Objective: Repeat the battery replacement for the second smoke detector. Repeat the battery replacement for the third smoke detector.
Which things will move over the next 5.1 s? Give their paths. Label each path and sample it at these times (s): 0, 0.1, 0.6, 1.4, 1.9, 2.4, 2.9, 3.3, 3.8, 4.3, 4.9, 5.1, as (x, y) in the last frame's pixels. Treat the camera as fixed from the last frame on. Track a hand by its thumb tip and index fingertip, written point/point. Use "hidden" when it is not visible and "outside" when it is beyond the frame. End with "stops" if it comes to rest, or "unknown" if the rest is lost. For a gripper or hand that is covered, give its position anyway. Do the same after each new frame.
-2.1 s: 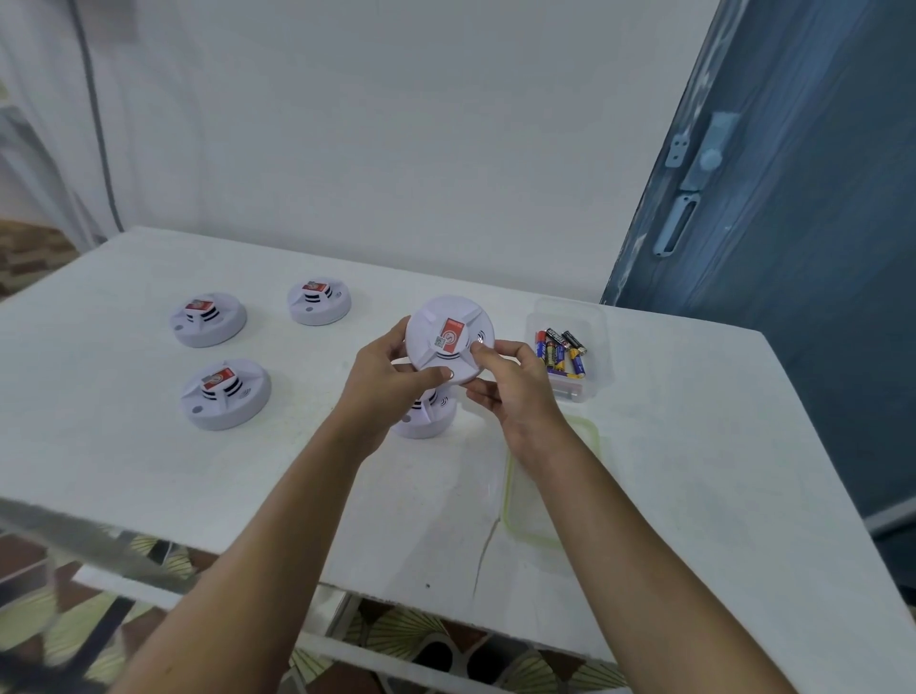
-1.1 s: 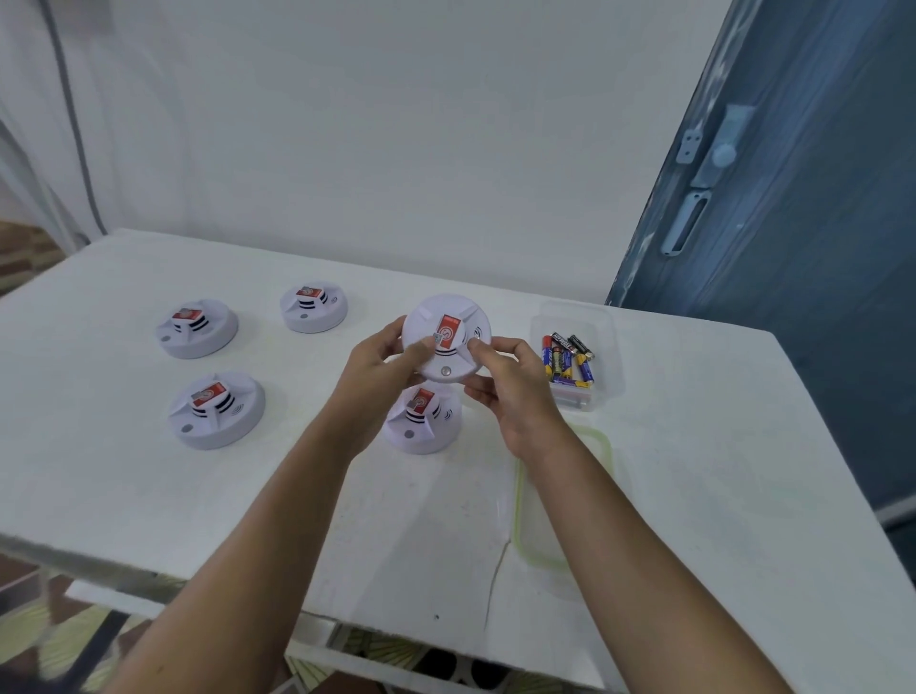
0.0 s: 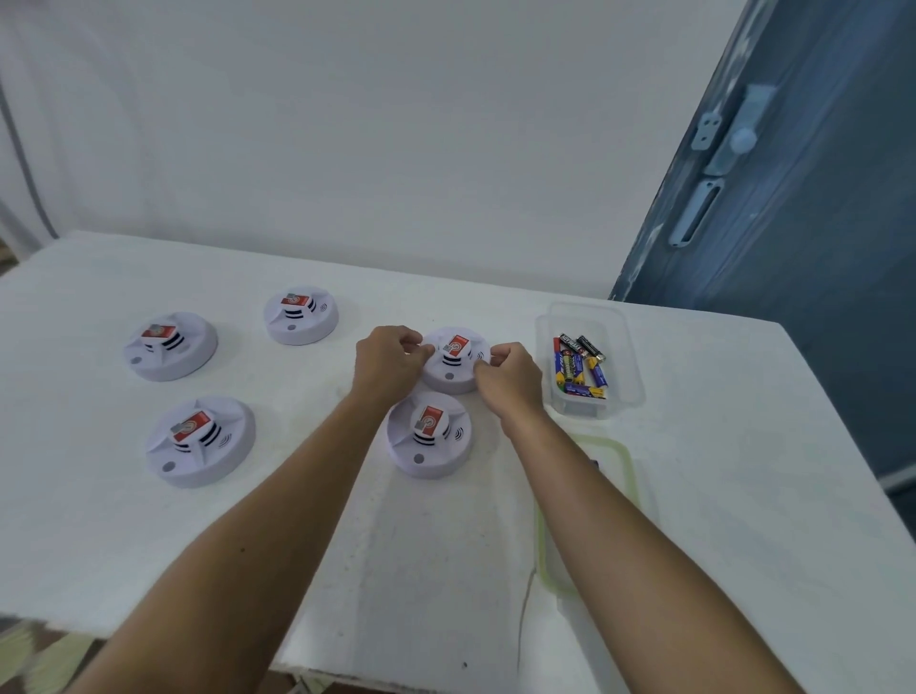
white round smoke detector: (200, 439) (200, 439) (200, 439) (204, 438) (251, 361) (359, 377) (382, 381) (393, 383) (460, 379) (470, 395) (533, 408) (557, 411)
white oblong mounting plate: hidden hidden hidden hidden hidden (336, 377) (359, 379) (366, 382) (333, 445) (335, 453) (328, 461) (328, 461)
black AA battery: hidden hidden hidden hidden hidden hidden hidden hidden (437, 396) (454, 418) (518, 434) (547, 438)
black AA battery: hidden hidden hidden hidden hidden hidden hidden hidden (437, 401) (450, 421) (501, 431) (527, 435)
left hand: (428, 344)/(417, 339) (424, 345)/(418, 342) (398, 347)/(408, 333) (180, 408)/(161, 431) (262, 369)/(203, 345) (357, 405)/(338, 380) (373, 382)/(352, 347) (382, 382)/(361, 357) (354, 465)/(330, 424) (354, 464)/(327, 421) (519, 439)/(490, 396) (542, 442)/(517, 402)
right hand: (480, 362)/(489, 354) (481, 361)/(490, 353) (429, 356)/(423, 332) (215, 437)/(239, 411) (318, 350)/(288, 342) (372, 328)/(352, 328) (389, 332)/(362, 336) (404, 336)/(382, 333) (486, 336)/(454, 322) (498, 351)/(456, 336) (560, 370)/(525, 346) (578, 369)/(548, 349)

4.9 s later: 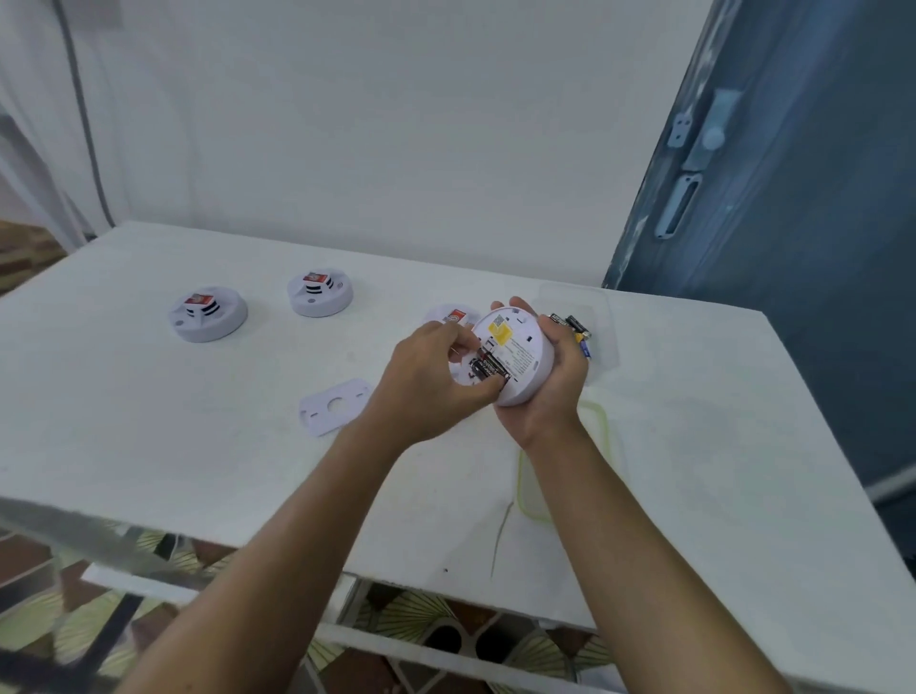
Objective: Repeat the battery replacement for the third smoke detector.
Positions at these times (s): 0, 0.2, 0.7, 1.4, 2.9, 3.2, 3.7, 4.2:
white round smoke detector: (511, 355) (532, 357) (571, 365) (633, 373) (625, 391) (625, 390) (638, 382) (667, 390)
black AA battery: (492, 365) (513, 368) (551, 376) (575, 362) (559, 461) stops
black AA battery: (484, 373) (505, 376) (543, 384) (607, 388) (598, 406) (603, 408) (607, 395) (568, 471)
left hand: (498, 378)/(476, 345) (517, 382)/(498, 350) (562, 398)/(537, 365) (574, 373)/(587, 350) (620, 422)/(605, 404) (618, 415)/(589, 418) (616, 395)/(619, 383) (559, 475)/(582, 457)
right hand: (533, 320)/(506, 302) (548, 318)/(525, 304) (596, 333)/(565, 315) (668, 344)/(641, 325) (648, 361)/(619, 343) (646, 358)/(619, 343) (655, 354)/(643, 336) (695, 359)/(676, 344)

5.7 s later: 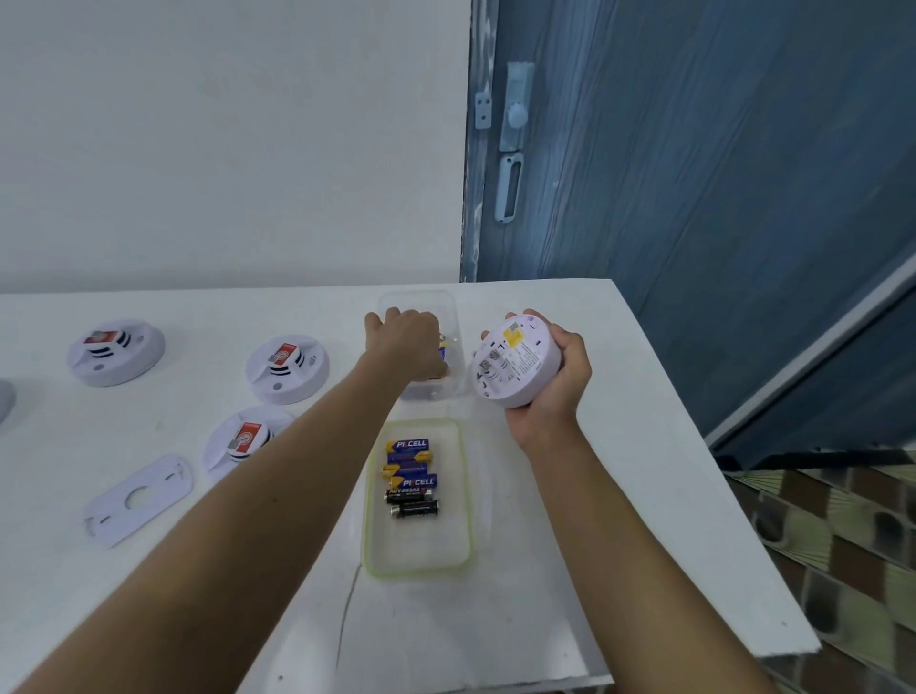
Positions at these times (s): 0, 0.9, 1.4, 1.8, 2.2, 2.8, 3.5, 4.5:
white round smoke detector: (515, 361) (518, 363) (519, 360) (516, 362) (509, 368) (495, 375) (501, 374) (514, 360)
blue and yellow AA battery: hidden hidden (445, 308) (463, 335) (465, 352) (472, 383) (482, 383) (499, 366)
left hand: (439, 363)/(424, 349) (440, 355)/(437, 348) (447, 319)/(446, 304) (458, 326)/(433, 325) (457, 348)/(437, 349) (464, 369)/(453, 366) (437, 376)/(471, 366) (425, 364)/(426, 371)
right hand: (543, 327)/(513, 315) (548, 331)/(516, 319) (549, 328)/(517, 314) (555, 333)/(517, 311) (551, 337)/(509, 312) (524, 345)/(486, 321) (529, 342)/(498, 323) (546, 329)/(511, 311)

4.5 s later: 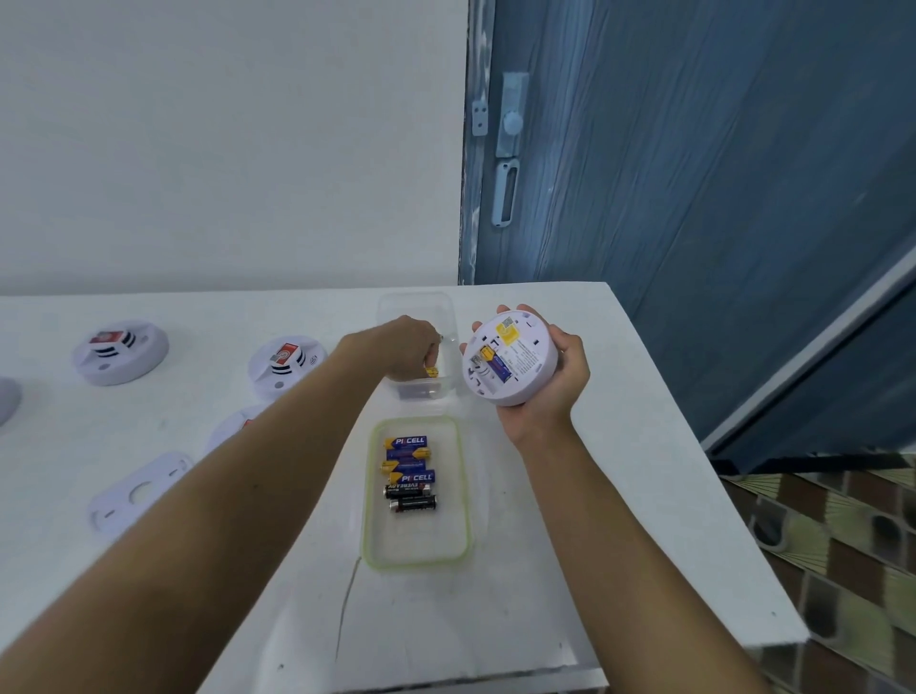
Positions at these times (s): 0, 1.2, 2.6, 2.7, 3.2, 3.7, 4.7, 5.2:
white round smoke detector: (510, 358) (489, 365) (333, 394) (313, 396) (263, 413) (293, 406) (314, 400) (310, 402)
white oblong mounting plate: (139, 492) (139, 492) (139, 492) (117, 487) (87, 500) (86, 453) (183, 424) (204, 430)
blue and yellow AA battery: (495, 363) (470, 371) (317, 405) (296, 408) (245, 424) (276, 419) hidden hidden
blue and yellow AA battery: (431, 371) (457, 387) (311, 417) (290, 423) (239, 438) (270, 432) hidden hidden
left hand: (423, 363)/(424, 370) (457, 401)/(458, 396) (222, 454)/(209, 438) (190, 482)/(164, 438) (159, 501)/(140, 459) (142, 403)/(174, 385) (302, 401)/(257, 347) (314, 414)/(276, 364)
right hand: (541, 327)/(506, 310) (520, 336)/(490, 317) (365, 353)/(327, 343) (343, 356)/(304, 344) (295, 368)/(242, 364) (322, 364)/(281, 355) (332, 357)/(298, 345) (335, 355)/(296, 347)

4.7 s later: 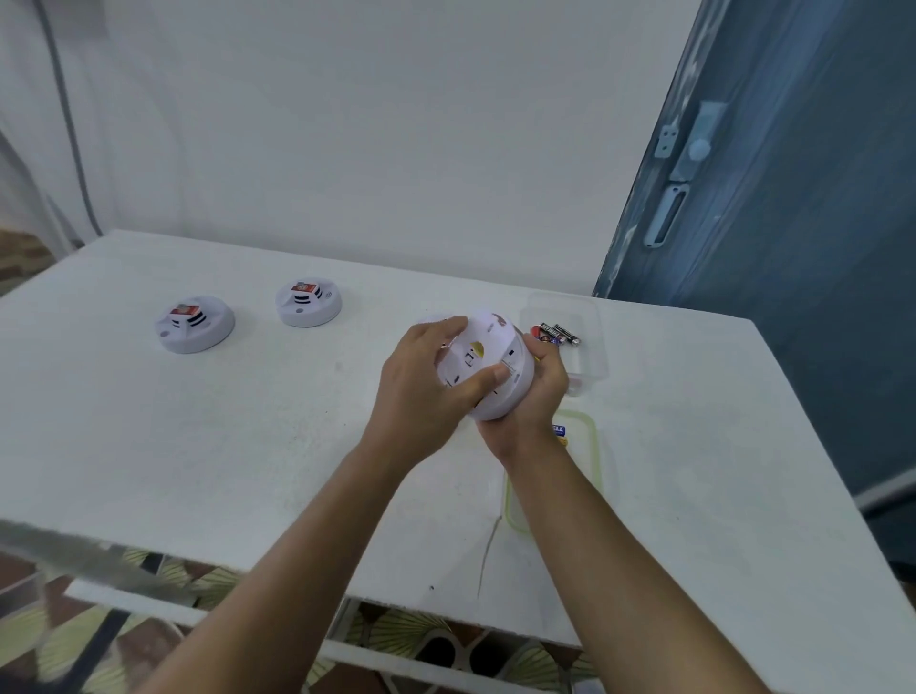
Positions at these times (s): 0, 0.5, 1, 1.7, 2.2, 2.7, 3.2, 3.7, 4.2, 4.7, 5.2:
white round smoke detector: (490, 369) (491, 369) (489, 370) (491, 369) (491, 369) (492, 370) (494, 371) (491, 370) (463, 343) (449, 337) (438, 339)
left hand: (499, 365)/(464, 312) (506, 378)/(472, 330) (503, 371)/(468, 324) (504, 367)/(472, 328) (504, 371)/(490, 328) (492, 381)/(490, 339) (490, 395)/(494, 356) (447, 377)/(474, 351) (439, 346)/(446, 323) (444, 353)/(424, 315) (432, 371)/(416, 313)
right hand: (516, 334)/(481, 320) (522, 332)/(489, 319) (520, 335)/(488, 320) (521, 334)/(491, 319) (519, 332)/(485, 317) (518, 333)/(487, 318) (521, 337)/(486, 320) (518, 335)/(486, 326) (503, 316)/(478, 325) (478, 326)/(475, 333) (465, 328)/(465, 336)

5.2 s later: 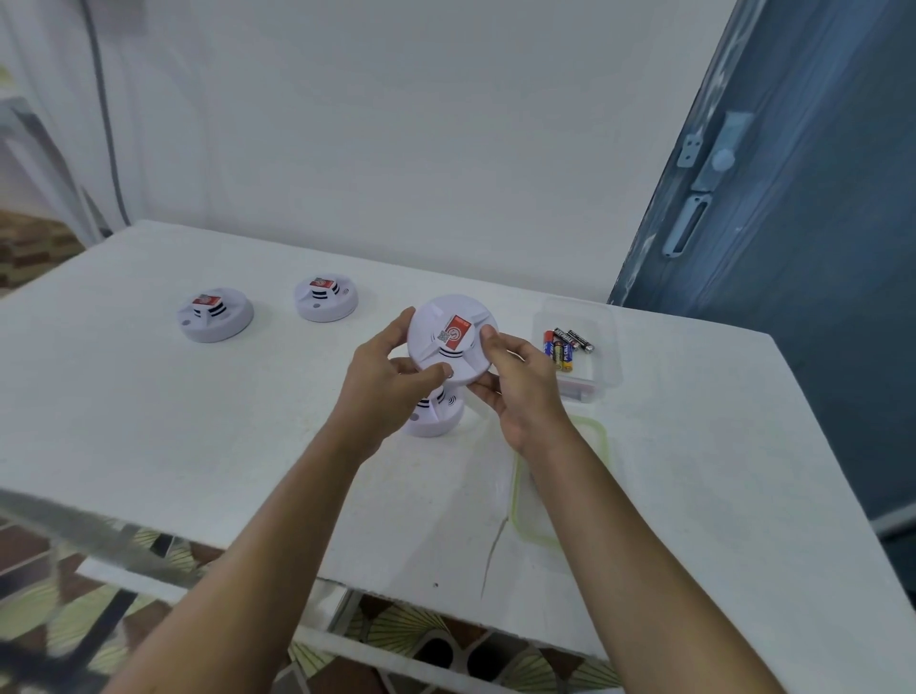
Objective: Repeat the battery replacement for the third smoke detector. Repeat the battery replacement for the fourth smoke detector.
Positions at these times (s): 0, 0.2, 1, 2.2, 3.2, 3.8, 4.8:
white round smoke detector: (452, 339) (450, 339) (446, 338) (347, 345) (359, 375) stops
white round smoke detector: (326, 296) (326, 296) (326, 296) (326, 296) (326, 296) (323, 293) (385, 276)
left hand: (446, 370)/(432, 312) (444, 371)/(421, 311) (435, 372)/(417, 308) (313, 337)/(324, 324) (324, 355)/(321, 349) (308, 287)/(293, 300) (372, 320)/(364, 291)
right hand: (480, 330)/(479, 337) (479, 329)/(478, 337) (475, 328)/(475, 334) (380, 327)/(386, 347) (369, 327)/(382, 360) (340, 306)/(356, 299) (399, 251)/(382, 256)

